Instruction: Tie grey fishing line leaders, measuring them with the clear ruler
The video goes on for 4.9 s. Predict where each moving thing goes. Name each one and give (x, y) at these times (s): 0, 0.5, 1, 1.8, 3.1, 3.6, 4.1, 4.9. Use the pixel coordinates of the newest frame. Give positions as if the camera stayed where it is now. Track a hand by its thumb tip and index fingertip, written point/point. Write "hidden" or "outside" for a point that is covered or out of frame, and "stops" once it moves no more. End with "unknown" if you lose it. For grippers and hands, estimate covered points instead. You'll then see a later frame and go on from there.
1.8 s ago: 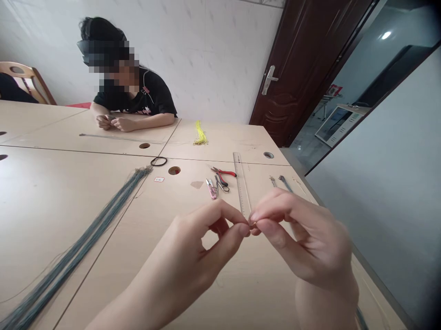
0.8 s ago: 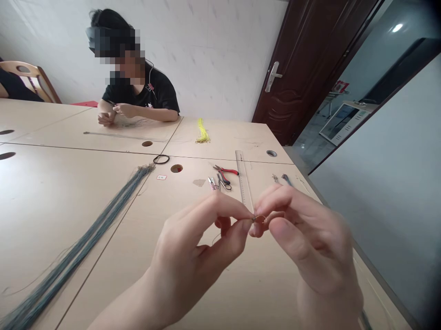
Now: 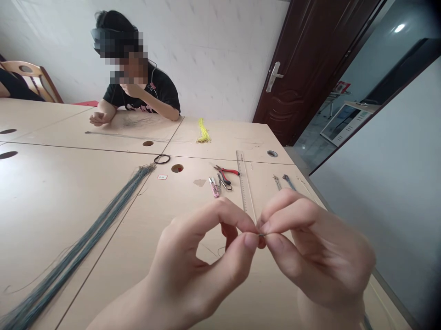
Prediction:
left hand: (245, 232)/(254, 244) (247, 235)/(253, 252) (245, 234)/(255, 250) (244, 232)/(251, 249) (238, 236)/(248, 246) (237, 239)/(247, 249) (240, 234)/(249, 248) (257, 214)/(255, 235)
right hand: (264, 231)/(263, 243) (265, 234)/(268, 243) (264, 235)/(265, 243) (265, 232)/(266, 245) (261, 231)/(262, 240) (262, 230)/(264, 238) (267, 234)/(265, 239) (272, 229)/(271, 233)

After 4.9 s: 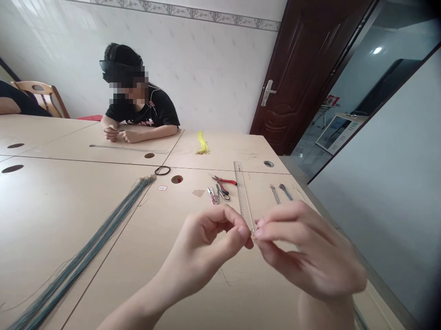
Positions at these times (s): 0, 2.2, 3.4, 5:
right hand: (260, 238)/(258, 241) (220, 198)/(220, 194) (219, 197)/(221, 195) unknown

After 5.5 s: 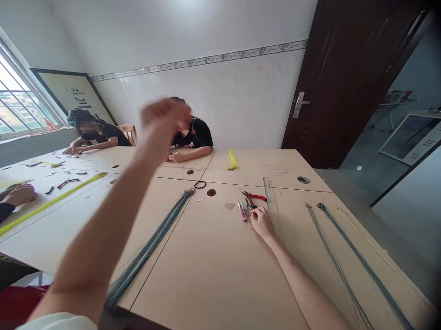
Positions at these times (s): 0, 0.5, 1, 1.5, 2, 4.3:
grey fishing line leader with hook: (193, 142) (258, 205) (277, 227) (273, 248) (279, 251) (273, 246)
clear plastic ruler: (272, 207) (272, 207) (272, 207) (272, 207) (272, 207) (278, 237)
right hand: (249, 210)/(250, 207) (269, 199)/(258, 200) (279, 231)/(277, 234) (276, 253)/(275, 257) (284, 252)/(284, 258) (270, 239)/(273, 239)

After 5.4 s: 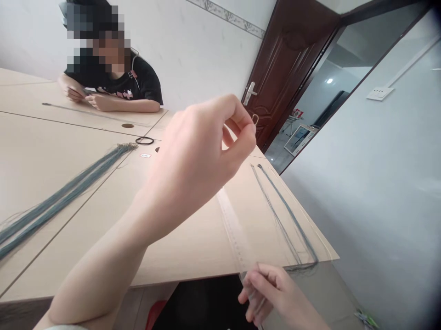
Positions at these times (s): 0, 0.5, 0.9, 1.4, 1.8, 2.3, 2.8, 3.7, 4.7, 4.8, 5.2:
grey fishing line leader with hook: (255, 121) (285, 105) (288, 130) (273, 135) (267, 131) (274, 109) (292, 105) (296, 109) (299, 110) (301, 109) (305, 107)
clear plastic ruler: (236, 237) hidden (395, 56) (362, 74) (357, 78) (382, 120) (390, 127) stops
left hand: (250, 130)/(250, 139) (286, 112)/(291, 132) (289, 129)/(286, 148) (267, 142)/(272, 153) (255, 140)/(265, 146) (271, 113)/(274, 124) (293, 108)/(299, 119) (296, 115)/(309, 125) (309, 112)/(306, 137) (309, 112)/(314, 136) (317, 109)/(316, 135)
right hand: (245, 268)/(244, 288) (394, 132)/(396, 107) (307, 122)/(286, 129) (280, 131)/(272, 151) (279, 132)/(273, 150) (373, 121)/(388, 105) (359, 129)/(376, 122) (366, 129)/(376, 125) (376, 126)/(372, 125) stops

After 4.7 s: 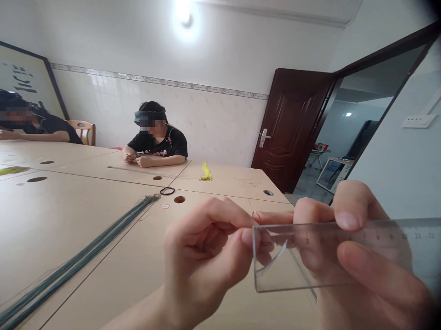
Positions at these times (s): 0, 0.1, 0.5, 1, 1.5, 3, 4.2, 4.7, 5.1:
grey fishing line leader with hook: (254, 219) (255, 220) (255, 221) (256, 222) (256, 223) (192, 200) (237, 216) (257, 215) (268, 227)
clear plastic ruler: hidden hidden hidden hidden hidden (267, 194) (250, 232) (262, 235) (262, 235)
left hand: (262, 225)/(265, 252) (261, 227)/(269, 255) (264, 227)/(270, 256) (261, 232)/(270, 257) (266, 230)/(274, 249) (206, 204)/(204, 220) (241, 218)/(246, 233) (255, 213)/(260, 231) (257, 232)/(267, 248)
right hand: (346, 245)/(349, 236) (351, 248)/(354, 238) (346, 247)/(352, 238) (349, 246)/(358, 242) (350, 244)/(355, 238) (257, 212)/(266, 225) (243, 228)/(244, 229) (254, 190)/(244, 207) (275, 230)/(274, 237)

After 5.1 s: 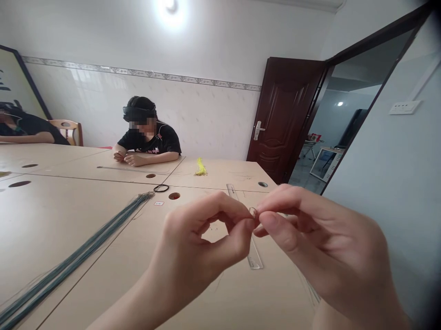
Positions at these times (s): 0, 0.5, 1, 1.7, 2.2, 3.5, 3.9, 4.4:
grey fishing line leader with hook: (254, 215) (253, 216) (260, 222) (260, 225) (265, 226) (268, 237) stops
left hand: (244, 222)/(253, 237) (251, 208)/(248, 228) (237, 225)/(248, 238) (249, 224)/(256, 240) (249, 231)/(261, 246) (258, 241)/(266, 254) (258, 241)/(266, 251) (258, 236)/(264, 249)
right hand: (260, 218)/(259, 225) (265, 220)/(267, 227) (270, 218)/(270, 245) (266, 228)/(266, 237) (274, 213)/(269, 239) (267, 227)/(279, 259) stops

